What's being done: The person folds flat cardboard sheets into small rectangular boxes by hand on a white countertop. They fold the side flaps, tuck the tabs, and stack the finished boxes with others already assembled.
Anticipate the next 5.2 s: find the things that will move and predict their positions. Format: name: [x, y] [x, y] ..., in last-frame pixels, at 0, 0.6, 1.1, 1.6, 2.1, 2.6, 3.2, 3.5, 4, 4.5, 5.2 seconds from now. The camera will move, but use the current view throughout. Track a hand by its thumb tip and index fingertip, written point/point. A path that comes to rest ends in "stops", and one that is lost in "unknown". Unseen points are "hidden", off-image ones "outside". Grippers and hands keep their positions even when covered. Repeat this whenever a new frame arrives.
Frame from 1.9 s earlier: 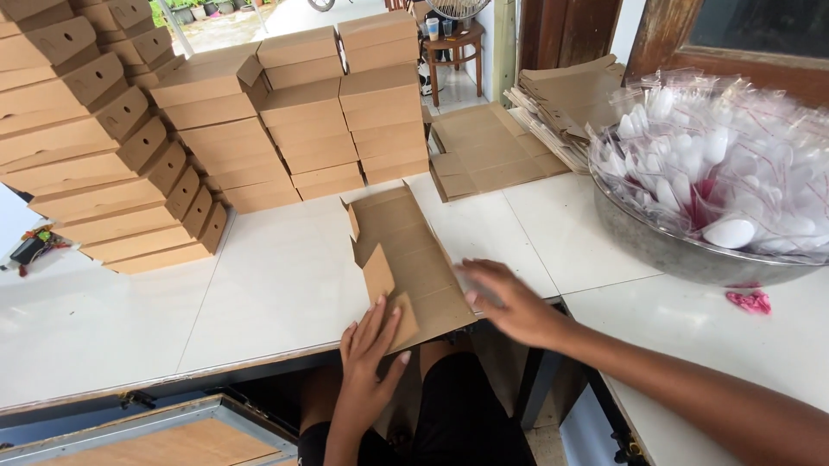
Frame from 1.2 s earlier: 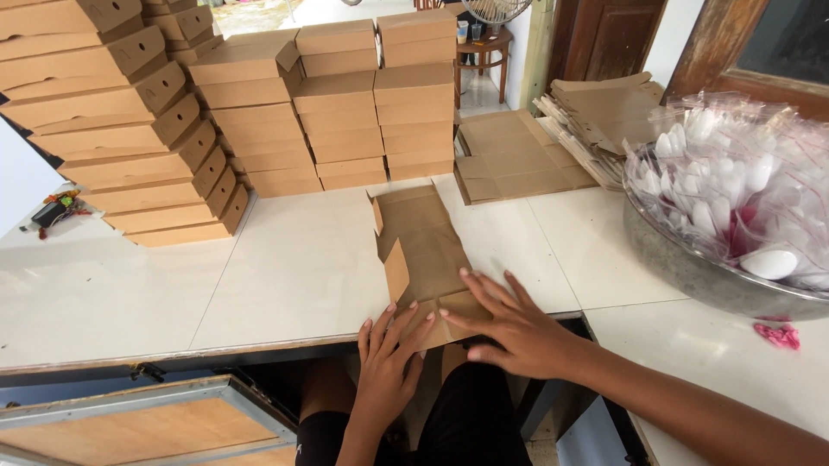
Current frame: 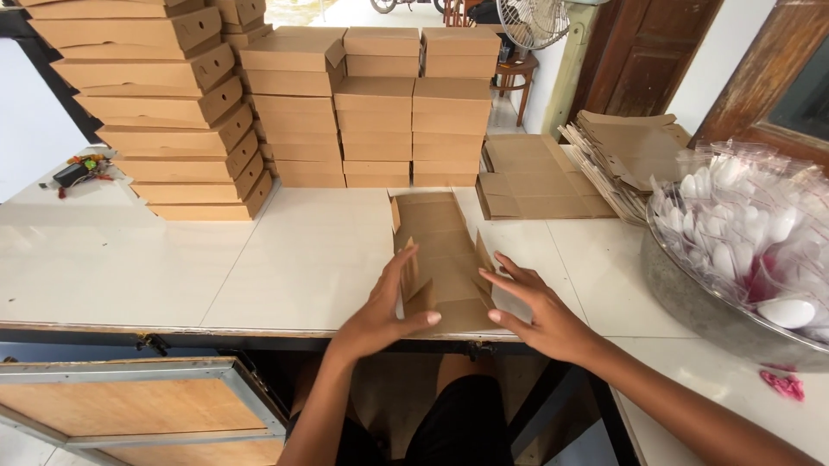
brown cardboard box blank: [439, 261] [433, 242] [438, 246] [434, 248] [443, 252] [435, 270] [437, 262] [436, 260] [430, 256] [435, 260] [438, 268]
left hand: [450, 320]/[418, 243] [401, 263]/[412, 244] [395, 253]/[382, 213] [396, 281]/[390, 224] [402, 267]/[397, 232] [396, 252]/[400, 230] [396, 251]/[383, 215] [397, 238]/[396, 208] [395, 238]/[369, 203] [404, 249]/[393, 209] [399, 240]/[393, 213]
right hand: [493, 316]/[478, 270] [467, 229]/[457, 225] [481, 258]/[474, 227] [476, 262]/[483, 204] [473, 243]/[474, 257] [457, 258]/[470, 238] [481, 220]/[472, 198] [484, 217]/[468, 185] [463, 242]/[453, 205] [483, 227]/[468, 198] [473, 229]/[459, 210]

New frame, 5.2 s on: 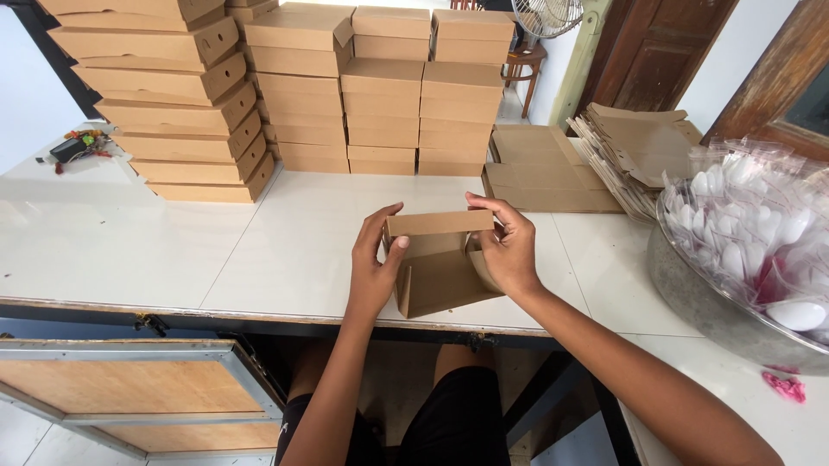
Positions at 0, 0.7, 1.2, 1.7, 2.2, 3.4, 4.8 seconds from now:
brown cardboard box blank: [443, 261] [447, 269] [448, 273] [442, 259] [449, 257] [430, 255] [428, 247]
left hand: [405, 232]/[400, 204] [399, 238]/[390, 216] [393, 235]/[384, 215] [397, 238]/[390, 216] [416, 262]/[407, 209] [372, 230]/[386, 209] [402, 273]/[397, 228]
right hand: [481, 223]/[467, 203] [493, 272]/[488, 164] [513, 317]/[483, 203] [487, 267]/[483, 175] [487, 234]/[487, 244] [468, 276]/[455, 215] [478, 270]/[457, 210]

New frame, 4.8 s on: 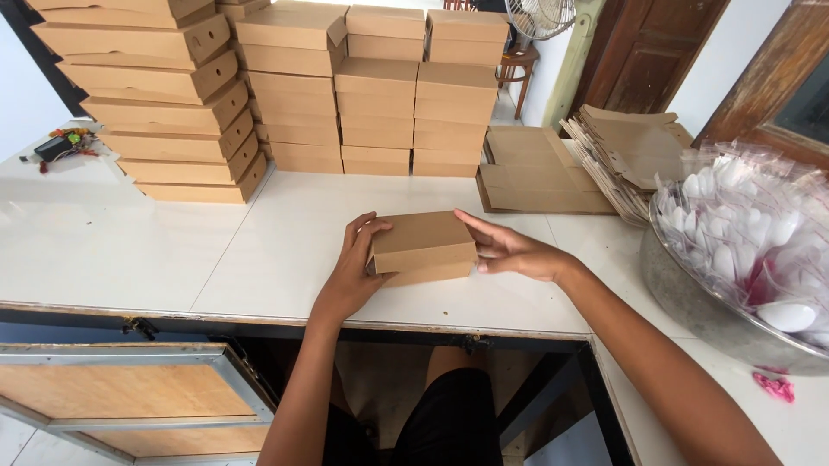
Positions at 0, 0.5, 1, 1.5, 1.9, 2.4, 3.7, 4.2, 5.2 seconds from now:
left hand: [398, 274]/[392, 228] [393, 272]/[388, 225] [394, 274]/[393, 226] [404, 286]/[395, 226] [390, 286]/[393, 224] [389, 277]/[393, 222] [373, 254]/[373, 234] [384, 254]/[378, 237] [381, 256]/[384, 249]
right hand: [474, 271]/[453, 210] [472, 255]/[450, 215] [470, 257]/[461, 221] [479, 255]/[464, 231] [485, 257]/[466, 231] [481, 265]/[463, 229] [462, 276]/[456, 220] [462, 259]/[455, 225] [455, 254]/[452, 224]

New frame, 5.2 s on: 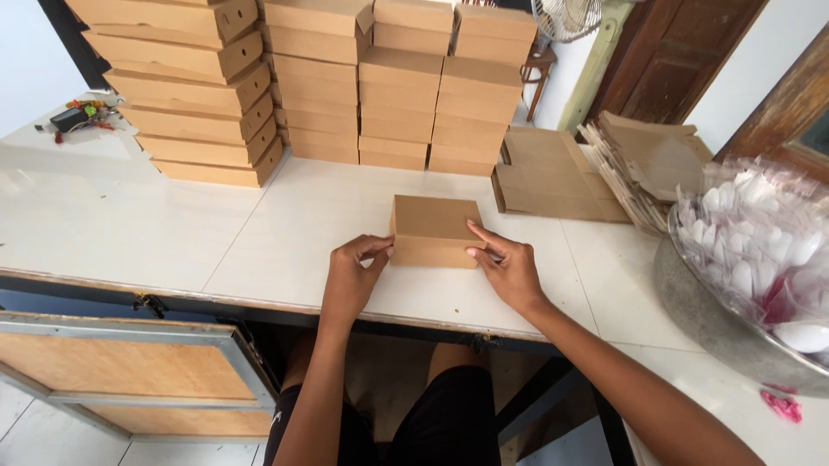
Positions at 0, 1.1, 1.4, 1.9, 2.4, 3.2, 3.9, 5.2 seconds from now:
brown cardboard box blank: [435, 232] [414, 46] [408, 43] [410, 33] stops
flat brown cardboard sheet: [554, 175] [554, 175] [554, 175] [554, 175] [554, 175] [552, 173] [550, 175] [436, 257]
left hand: [394, 250]/[397, 243] [404, 265]/[410, 254] [402, 265]/[408, 256] [400, 264]/[406, 257] [402, 267]/[408, 260] [409, 268]/[415, 262] [411, 275]/[416, 267] [388, 306]/[380, 295]
right hand: [468, 252]/[466, 222] [446, 51]/[448, 19] [437, 49]/[440, 24] [350, 42]/[349, 7] [353, 42]/[349, 13] [535, 220]/[540, 193] [578, 216]/[557, 204] [454, 294]/[415, 293]

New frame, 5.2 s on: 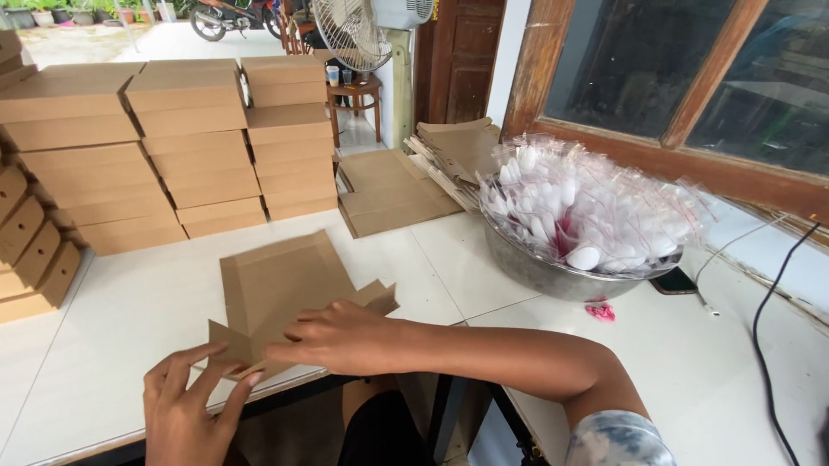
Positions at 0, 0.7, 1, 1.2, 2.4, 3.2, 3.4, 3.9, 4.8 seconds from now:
flat brown cardboard sheet: [291, 304] [254, 316] [261, 321] [257, 321] [266, 310] [271, 313] stops
left hand: [256, 374]/[243, 366] [221, 374]/[199, 348] [287, 399]/[277, 344] [263, 401]/[263, 353] [217, 387]/[223, 375] [227, 350]/[196, 317] [241, 346]/[217, 326] [296, 312]/[286, 290] [257, 328]/[247, 300]
right hand: [319, 333]/[275, 350] [321, 329]/[303, 324] [308, 399]/[281, 341] [305, 401]/[282, 340] [312, 324]/[325, 317] [335, 300]/[318, 286] [337, 300]/[322, 295] [333, 302]/[321, 300] [304, 394]/[277, 346]

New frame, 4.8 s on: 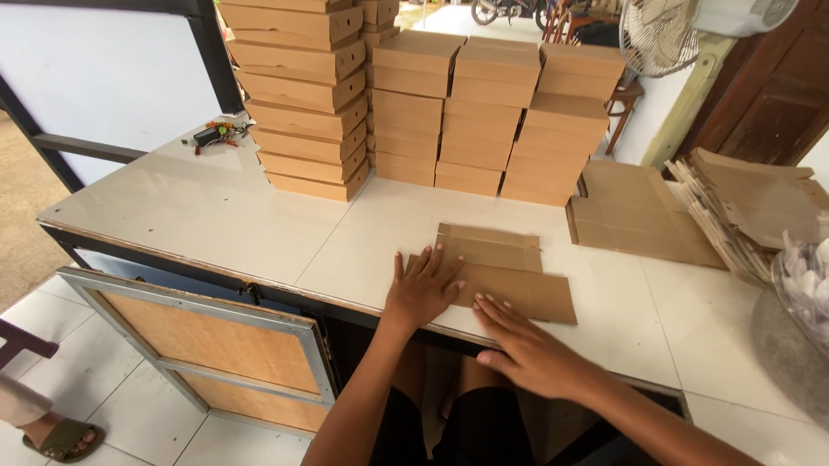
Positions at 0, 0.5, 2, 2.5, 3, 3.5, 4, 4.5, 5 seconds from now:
flat brown cardboard sheet: [487, 274] [486, 274] [481, 271] [475, 275] [469, 267] [454, 284] [465, 280] [470, 302] [508, 345]
left hand: [463, 282]/[461, 256] [461, 287]/[458, 262] [462, 301]/[461, 273] [459, 266]/[467, 249] [444, 246]/[441, 225] [421, 227]/[428, 210] [427, 227]/[426, 219] [421, 221]/[422, 215] [455, 250]/[455, 248]
right hand: [479, 357]/[473, 304] [490, 348]/[483, 298] [512, 308]/[507, 279] [513, 314]/[515, 275] [529, 291]/[536, 282] [480, 350]/[474, 311] [491, 337]/[509, 348] [540, 378]/[484, 315] [499, 295]/[499, 266]

